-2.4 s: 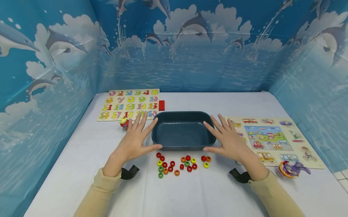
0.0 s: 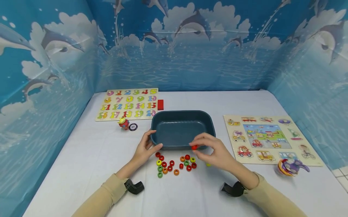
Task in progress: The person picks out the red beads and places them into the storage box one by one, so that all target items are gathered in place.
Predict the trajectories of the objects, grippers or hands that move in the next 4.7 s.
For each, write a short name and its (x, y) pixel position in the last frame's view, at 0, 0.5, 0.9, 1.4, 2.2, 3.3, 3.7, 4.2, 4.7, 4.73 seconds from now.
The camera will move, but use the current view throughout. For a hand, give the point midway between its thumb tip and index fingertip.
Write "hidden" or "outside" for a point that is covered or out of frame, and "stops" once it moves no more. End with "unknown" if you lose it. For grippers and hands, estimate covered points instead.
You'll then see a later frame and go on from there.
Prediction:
red bead: (194, 147) (167, 114) (163, 125) stops
red bead: (194, 165) (194, 165) (194, 165) (194, 165) (194, 165) (193, 167) (193, 152) (170, 118) (166, 125) (166, 125)
right hand: (197, 150) (172, 115) (168, 125) (167, 127) (197, 144) (198, 169) (198, 155) (175, 118) (170, 125) (170, 125)

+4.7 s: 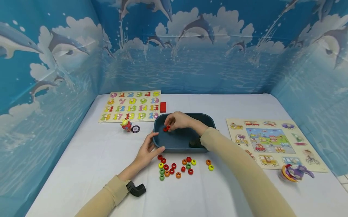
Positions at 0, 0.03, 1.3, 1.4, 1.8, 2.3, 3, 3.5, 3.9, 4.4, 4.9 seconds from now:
red bead: (190, 172) (190, 172) (190, 172) (190, 172) (190, 172) (190, 172) (187, 149) (176, 120) (174, 127) stops
right hand: (172, 128) (172, 128) (199, 155) (199, 161) (196, 170) (194, 173) (192, 152) (180, 122) (178, 129) (178, 121) (196, 149)

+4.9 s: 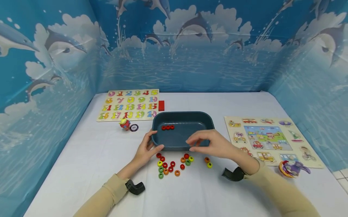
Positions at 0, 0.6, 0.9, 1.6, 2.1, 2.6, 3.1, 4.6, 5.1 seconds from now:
red bead: (186, 156) (186, 157) (185, 158) (185, 157) (179, 117) (177, 125) (176, 127) stops
red bead: (182, 167) (182, 167) (182, 167) (182, 167) (182, 167) (182, 167) (182, 167) (182, 168) (182, 155)
right hand: (195, 147) (191, 158) (191, 158) (188, 158) (183, 119) (181, 125) (180, 126) (186, 169) (186, 157)

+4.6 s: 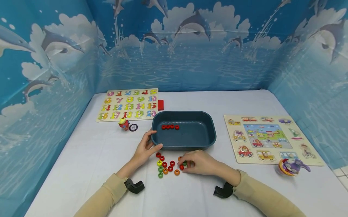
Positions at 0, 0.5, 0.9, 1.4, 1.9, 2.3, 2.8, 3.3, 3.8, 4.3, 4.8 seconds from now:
red bead: (182, 167) (181, 155) (181, 115) (178, 117) (180, 122) (180, 126) stops
right hand: (185, 169) (185, 157) (185, 117) (182, 118) (184, 124) (183, 126) (184, 126) (185, 120) (184, 152) (177, 164) (176, 163)

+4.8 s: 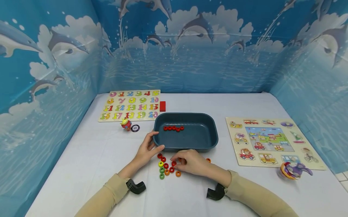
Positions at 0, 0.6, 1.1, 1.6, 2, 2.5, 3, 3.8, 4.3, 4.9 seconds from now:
red bead: (173, 163) (167, 130) (165, 130) (165, 133) stops
red bead: (172, 170) (172, 170) (172, 170) (172, 170) (172, 170) (172, 170) (172, 169) (172, 131) (170, 127) (168, 133)
right hand: (178, 164) (172, 130) (169, 129) (169, 133) (169, 127) (176, 166) (175, 169) (176, 133) (173, 128) (173, 133)

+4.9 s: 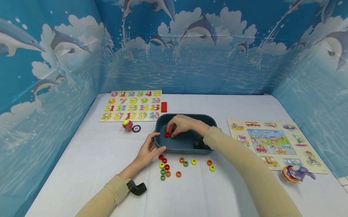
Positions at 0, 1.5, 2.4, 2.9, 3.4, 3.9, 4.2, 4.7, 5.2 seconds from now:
red bead: (167, 167) (167, 167) (172, 158) (176, 120) (176, 130) (176, 133) stops
right hand: (174, 134) (172, 168) (176, 158) (180, 121) (179, 132) (177, 129) (175, 131) (172, 162) (170, 161)

